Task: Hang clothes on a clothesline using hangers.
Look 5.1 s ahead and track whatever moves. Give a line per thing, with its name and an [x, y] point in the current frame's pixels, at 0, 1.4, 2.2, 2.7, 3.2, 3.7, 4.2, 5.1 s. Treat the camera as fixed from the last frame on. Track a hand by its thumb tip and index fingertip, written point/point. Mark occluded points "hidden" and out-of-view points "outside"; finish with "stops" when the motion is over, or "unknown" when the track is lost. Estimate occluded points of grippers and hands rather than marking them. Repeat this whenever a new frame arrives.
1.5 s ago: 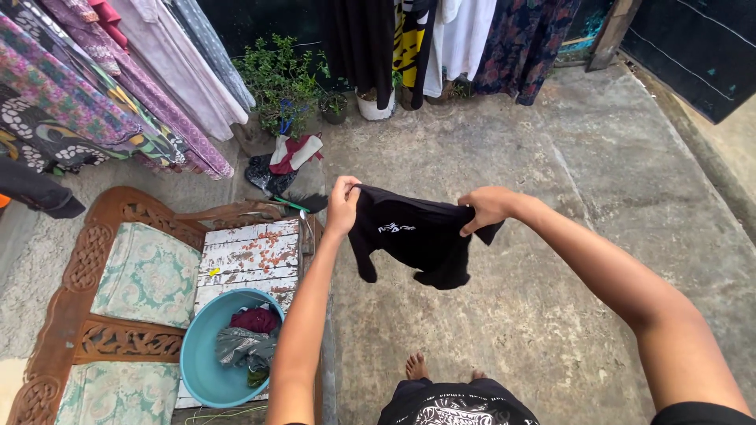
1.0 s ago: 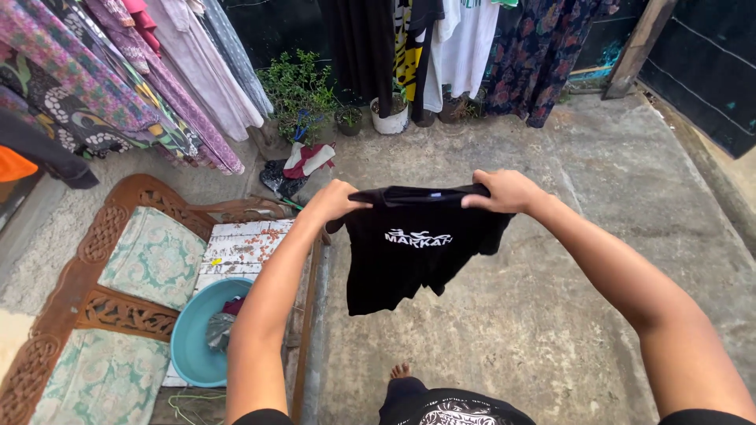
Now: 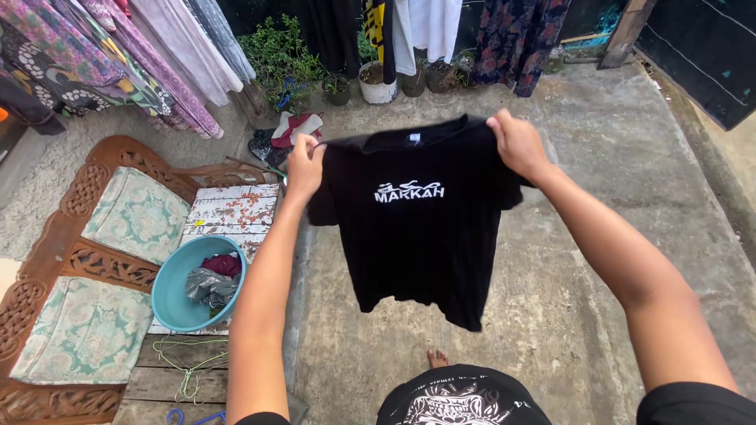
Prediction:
black T-shirt with white MAKKAH print: [413, 218] [375, 235] [367, 286] [335, 282] [289, 306] [241, 323] [244, 315] [278, 265]
white wire hanger: hidden hidden hidden hidden [312, 264] [312, 264] [319, 261] [312, 221]
left hand: [323, 146]/[315, 148] [244, 158]/[227, 160] [321, 275]/[316, 269] [302, 309]/[304, 308] [280, 325]/[283, 319] [238, 323]/[243, 320] [235, 313]/[240, 310] [231, 226]/[238, 218]
right hand: [489, 125]/[501, 128] [493, 113]/[529, 120] [386, 206]/[394, 203] [341, 232]/[349, 229] [285, 278]/[293, 275] [287, 281]/[292, 263] [278, 247]/[279, 251] [313, 232]/[321, 225]

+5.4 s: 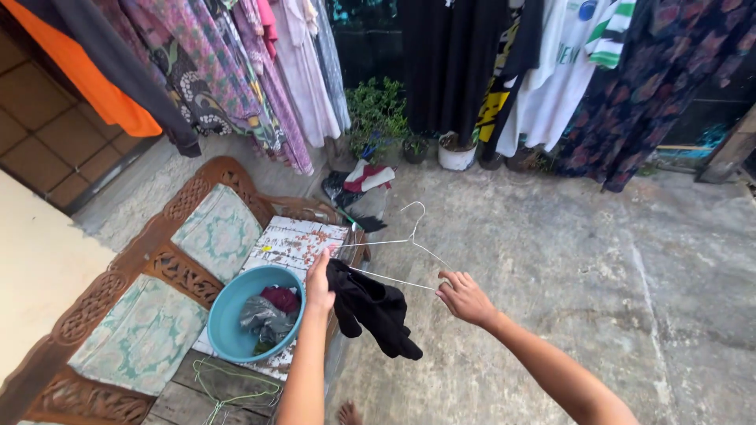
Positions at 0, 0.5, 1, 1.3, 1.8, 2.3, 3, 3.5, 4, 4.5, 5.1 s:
black T-shirt with white MAKKAH print: [372, 307] [398, 305] [417, 302] [427, 303] [432, 308] [436, 304] [438, 297] [467, 296] [496, 281] [465, 301] [469, 285]
white wire hanger: [399, 260] [430, 247] [465, 232] [468, 220] [482, 213] [458, 235] [455, 241] [485, 234] [504, 223] [471, 235] [499, 203]
left hand: [324, 251]/[334, 245] [374, 237]/[384, 233] [411, 259]/[413, 231] [418, 258]/[421, 235] [421, 259]/[426, 239] [429, 260]/[433, 238] [415, 255]/[420, 236] [419, 251]/[414, 241] [450, 220]/[443, 224] [463, 224]/[453, 223] [376, 215]/[379, 209]
right hand: [437, 295]/[443, 291] [457, 246]/[475, 243] [490, 224]/[487, 239] [507, 218]/[500, 235] [517, 211]/[508, 228] [491, 227]/[484, 245] [489, 230]/[495, 246] [525, 214]/[538, 226] [492, 215]/[506, 221] [466, 225]/[481, 236] [518, 179]/[525, 201]

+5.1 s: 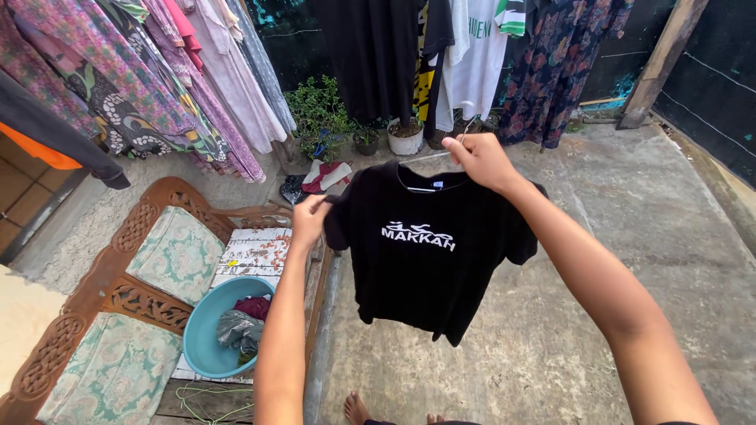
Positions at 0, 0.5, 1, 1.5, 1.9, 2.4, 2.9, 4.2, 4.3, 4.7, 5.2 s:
black T-shirt with white MAKKAH print: [425, 248] [398, 247] [372, 255] [410, 265] [408, 265] [408, 256] [400, 249] [413, 233] [419, 230] [431, 210] [432, 203]
white wire hanger: [449, 175] [431, 199] [392, 215] [390, 208] [396, 205] [411, 202] [401, 197] [439, 151] [451, 149] [471, 130] [448, 116]
left hand: [331, 202]/[332, 196] [305, 199]/[306, 196] [304, 198]/[302, 197] [371, 209]/[371, 216] [377, 207]/[373, 221] [381, 228]/[376, 242] [373, 178]/[381, 200] [321, 219]/[318, 217] [314, 214]/[309, 207] [297, 167]/[291, 165] [368, 126]/[340, 89]
right hand: [446, 139]/[458, 160] [435, 178]/[442, 197] [401, 195]/[408, 213] [385, 186]/[398, 204] [395, 181]/[404, 199] [407, 175]/[420, 193] [379, 173]/[397, 184] [424, 107]/[442, 127] [437, 106]/[455, 125] [462, 86]/[478, 106] [429, 82]/[445, 96]

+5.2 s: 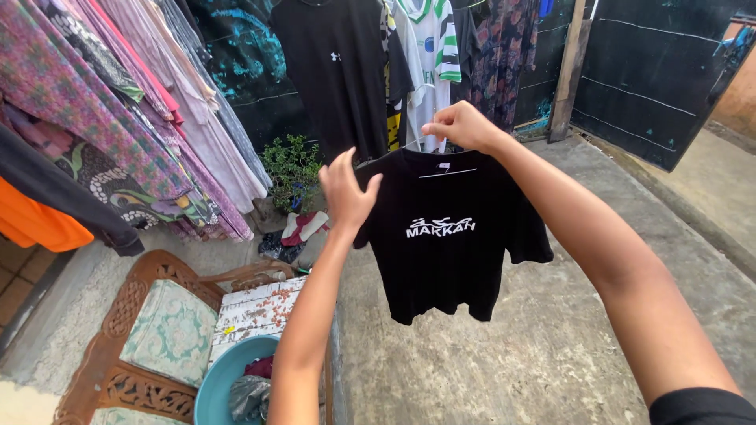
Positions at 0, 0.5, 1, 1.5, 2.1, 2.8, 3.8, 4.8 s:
black T-shirt with white MAKKAH print: [445, 233] [419, 245] [390, 249] [388, 230] [388, 170] [350, 122] [309, 53] [287, 55]
white wire hanger: [444, 156] [399, 157] [390, 169] [376, 154] [373, 84] [335, 48] outside outside
left hand: [378, 175]/[351, 148] [377, 144]/[380, 141] [370, 155]/[373, 151] [328, 184]/[326, 176] [301, 122]/[304, 118] [271, 83]/[272, 80] outside [236, 2]/outside
right hand: [424, 131]/[438, 140] [463, 153]/[468, 146] [417, 164]/[422, 163] [386, 132]/[400, 136] [381, 60]/[394, 64] [340, 22]/[351, 24] outside outside

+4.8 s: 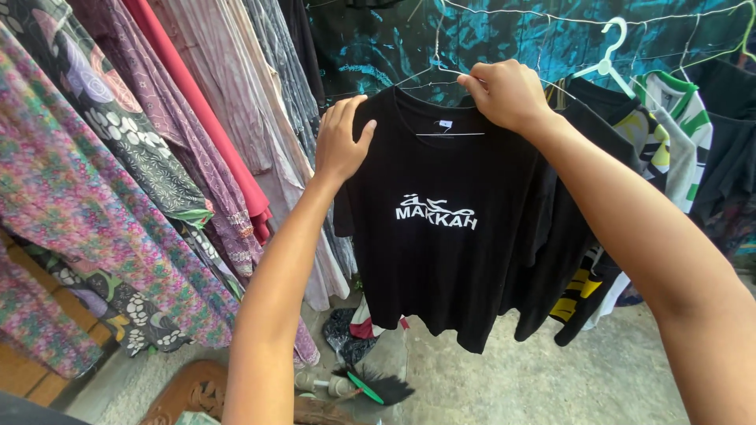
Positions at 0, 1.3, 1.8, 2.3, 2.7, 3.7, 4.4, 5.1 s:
black T-shirt with white MAKKAH print: [437, 218] [435, 239] [437, 241] [465, 234] [466, 233] [468, 222] [476, 219] [501, 225]
white wire hanger: [444, 100] [451, 118] [457, 119] [471, 115] [482, 119] [485, 114] stops
left hand: [372, 123]/[363, 96] [381, 135]/[375, 116] [377, 148]/[364, 116] [374, 159]/[375, 154] [376, 162]/[376, 154] [375, 202]/[370, 197] [384, 230]/[387, 228] [401, 355]/[406, 352]
right hand: [460, 78]/[476, 87] [450, 104]/[461, 97] [491, 133]/[509, 126] [558, 135]/[577, 124] [492, 88]/[499, 91] [589, 197]/[591, 189] [586, 247]/[585, 235] [554, 303]/[546, 300]

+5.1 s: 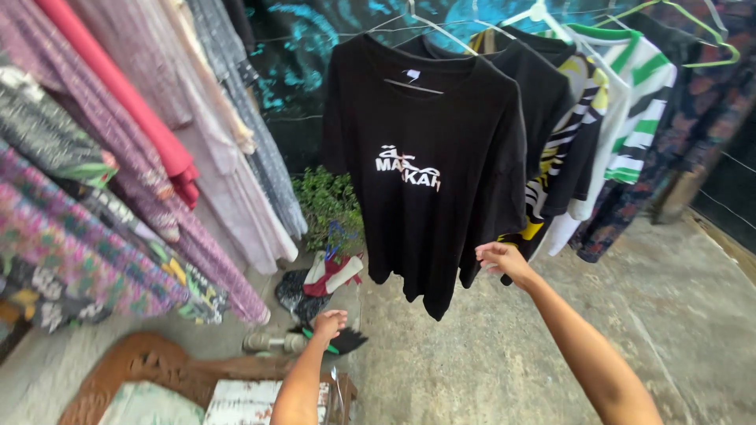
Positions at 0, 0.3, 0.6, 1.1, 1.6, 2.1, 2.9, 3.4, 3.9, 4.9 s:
left hand: [344, 314]/[349, 311] [365, 340]/[370, 337] [409, 353]/[397, 348] [445, 389]/[417, 370] outside outside outside outside outside outside
right hand: [483, 253]/[477, 250] [488, 290]/[478, 289] [484, 322]/[480, 299] [530, 347]/[534, 315] outside/[547, 413] outside outside outside outside outside

